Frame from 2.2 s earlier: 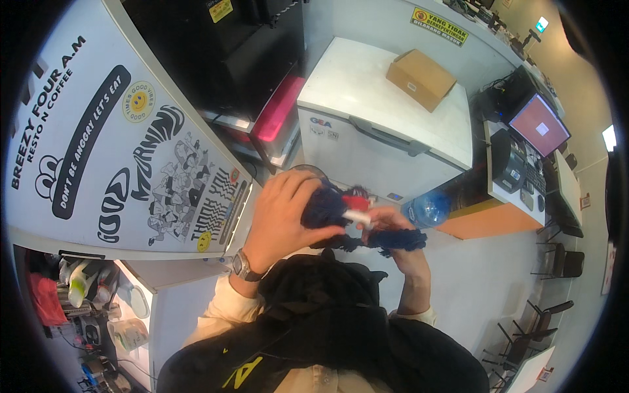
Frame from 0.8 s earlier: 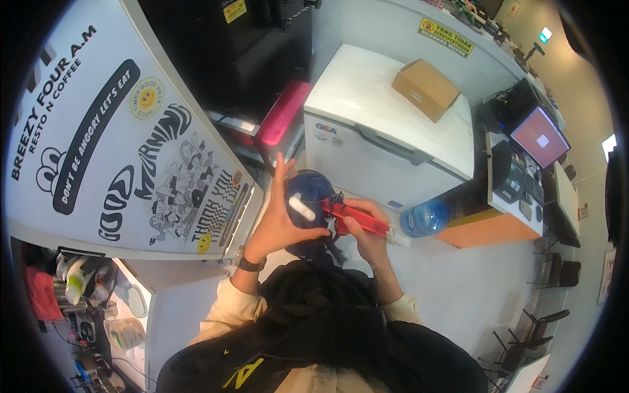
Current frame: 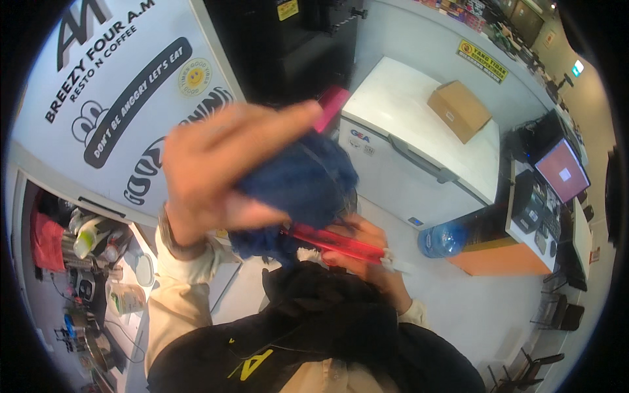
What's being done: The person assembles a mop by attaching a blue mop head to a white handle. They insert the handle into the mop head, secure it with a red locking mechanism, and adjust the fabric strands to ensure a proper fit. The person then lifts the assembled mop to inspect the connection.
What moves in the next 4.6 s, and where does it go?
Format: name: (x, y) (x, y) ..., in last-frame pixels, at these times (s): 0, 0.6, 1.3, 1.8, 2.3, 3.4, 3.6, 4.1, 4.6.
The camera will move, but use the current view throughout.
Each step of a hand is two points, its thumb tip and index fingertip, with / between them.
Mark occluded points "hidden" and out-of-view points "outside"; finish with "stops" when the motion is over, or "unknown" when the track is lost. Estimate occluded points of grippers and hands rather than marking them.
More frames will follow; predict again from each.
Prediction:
blue string mop head: (295, 187) (253, 166) (299, 203) (307, 213) (298, 226) (312, 263) (305, 252) (267, 250) (265, 248)
mop handle with red clamp: (337, 244) (428, 208) (340, 117) (294, 119) (303, 198) (311, 274) (337, 284) (294, 315) (372, 292)
left hand: (310, 198)/(315, 111) (217, 141)/(218, 111) (282, 186)/(291, 179) (287, 193)/(295, 173) (305, 200)/(305, 193) (308, 250)/(314, 243) (290, 234)/(301, 229) (260, 232)/(265, 226) (249, 231)/(252, 222)
right hand: (322, 261)/(325, 232) (432, 209)/(410, 185) (397, 169)/(420, 150) (333, 138)/(361, 131) (316, 207)/(337, 198) (338, 270)/(358, 262) (369, 276)/(388, 270) (359, 282)/(380, 279) (389, 269)/(393, 253)

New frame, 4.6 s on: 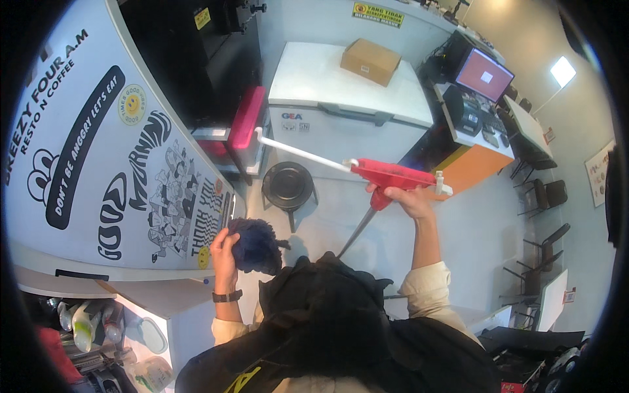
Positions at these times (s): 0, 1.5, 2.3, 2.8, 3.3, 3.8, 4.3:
blue string mop head: (255, 246) outside outside outside outside outside outside
mop handle with red clamp: (393, 176) outside outside stops
left hand: (234, 236)/(232, 227) outside outside unknown
right hand: (382, 188)/(377, 176) (246, 383)/(249, 384) (230, 388)/outside (156, 389)/outside (121, 385)/(106, 391) outside (114, 370)/(110, 363)

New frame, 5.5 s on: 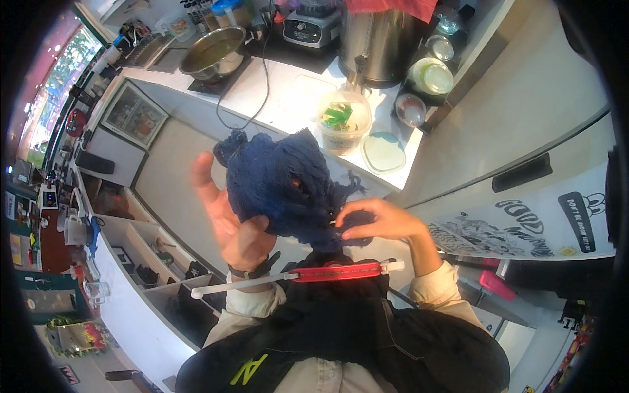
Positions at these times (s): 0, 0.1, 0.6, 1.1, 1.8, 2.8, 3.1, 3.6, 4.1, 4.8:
blue string mop head: (283, 189) (286, 187) (314, 178) (323, 179) (284, 201) (314, 205) (323, 211) (313, 212) (327, 209) (353, 190)
left hand: (265, 228)/(191, 146) (267, 226)/(197, 144) (277, 216)/(218, 133) (301, 212)/(246, 135) (260, 227)/(205, 160) (280, 225)/(235, 149) (295, 232)/(269, 158) (292, 234)/(261, 172) (310, 241)/(282, 178) (326, 228)/(310, 173)
right hand: (346, 237)/(340, 224) (364, 223)/(356, 214) (419, 182)/(414, 160) (426, 189)/(419, 168) (350, 211)/(354, 197) (468, 167)/(480, 158) (481, 149)/(505, 141) (482, 155)/(504, 150) (379, 209)/(375, 208) (385, 195)/(382, 171)

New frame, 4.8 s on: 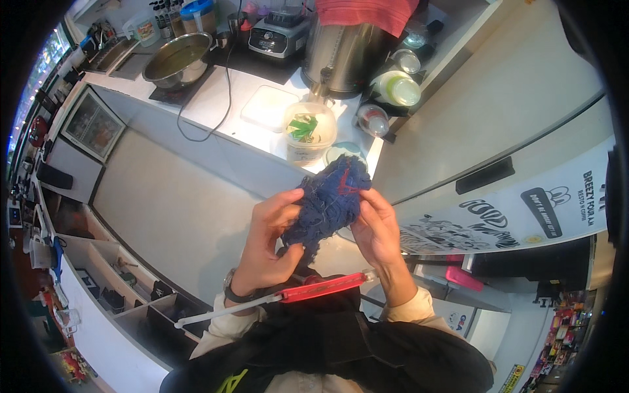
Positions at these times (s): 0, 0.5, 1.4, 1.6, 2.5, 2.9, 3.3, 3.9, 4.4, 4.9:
blue string mop head: (329, 201) (350, 186) (308, 200) (314, 211) (289, 206) (278, 206) (314, 205) (345, 208) (352, 218) (376, 214)
left hand: (305, 241)/(288, 187) (311, 196)/(333, 193) (309, 220)/(313, 188) (323, 236)/(316, 202) (278, 233)/(282, 192) (237, 240)/(256, 196) (230, 242)/(266, 190) (233, 251)/(272, 193) (284, 266)/(304, 196) (306, 263)/(328, 199)
right hand: (360, 204)/(355, 181) (360, 218)/(377, 169) (373, 243)/(367, 227) (359, 221)/(351, 210) (340, 244)/(337, 227) (362, 214)/(356, 209) (437, 193)/(423, 194) (477, 158)/(485, 155) (484, 129)/(475, 129) (525, 144)/(517, 140)

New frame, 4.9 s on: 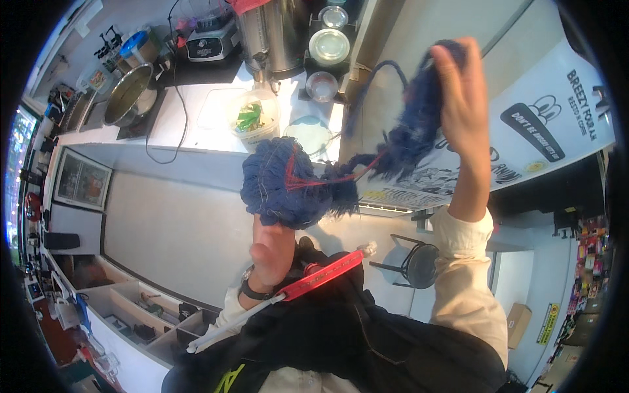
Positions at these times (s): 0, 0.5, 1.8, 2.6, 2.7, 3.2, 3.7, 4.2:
blue string mop head: (295, 185) (323, 188) (291, 204) (306, 211) (325, 213) (345, 211) (335, 230) (341, 224)
left hand: (246, 253)/(270, 183) (280, 235)/(303, 183) (285, 225)/(279, 184) (278, 206)/(279, 176) (296, 214)/(292, 180) (289, 197)/(285, 192) (319, 231)/(317, 198) (331, 274)/(347, 227)
right hand: (466, 47)/(457, 48) (524, 63)/(513, 62) (371, 221)/(370, 238) (374, 231)/(381, 235) (392, 231)/(400, 225) (478, 187)/(468, 192) (440, 258)/(431, 240) (418, 236)/(394, 214)

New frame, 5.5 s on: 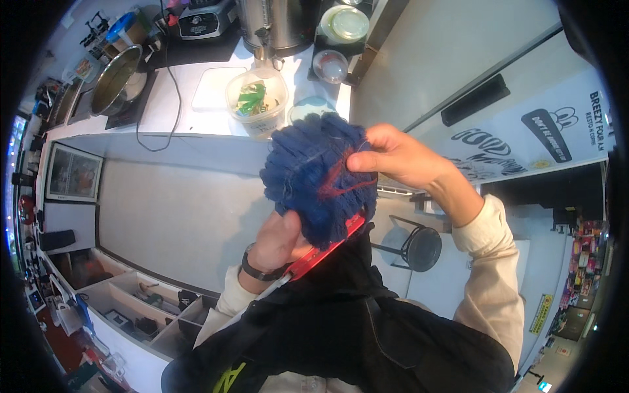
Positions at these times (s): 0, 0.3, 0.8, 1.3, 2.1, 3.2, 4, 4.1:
blue string mop head: (319, 177) (321, 182) (318, 173) (358, 167) (369, 147) (379, 204) (433, 195) (435, 196)
mop handle with red clamp: (325, 250) (325, 250) (325, 250) (325, 250) (336, 234) (341, 253) (360, 253) (363, 256)
left hand: (279, 218)/(316, 170) (279, 187)/(333, 155) (311, 170)/(350, 160) (324, 227)/(347, 180) (333, 269)/(341, 228) (329, 281)/(350, 240) (405, 211)/(398, 203) (402, 213)/(402, 200)
right hand: (346, 163)/(338, 170) (347, 182)/(337, 183) (338, 195)/(333, 174) (376, 146)/(365, 120) (384, 114)/(379, 103) (403, 192)/(394, 171) (486, 206)/(474, 162) (486, 207)/(476, 165)

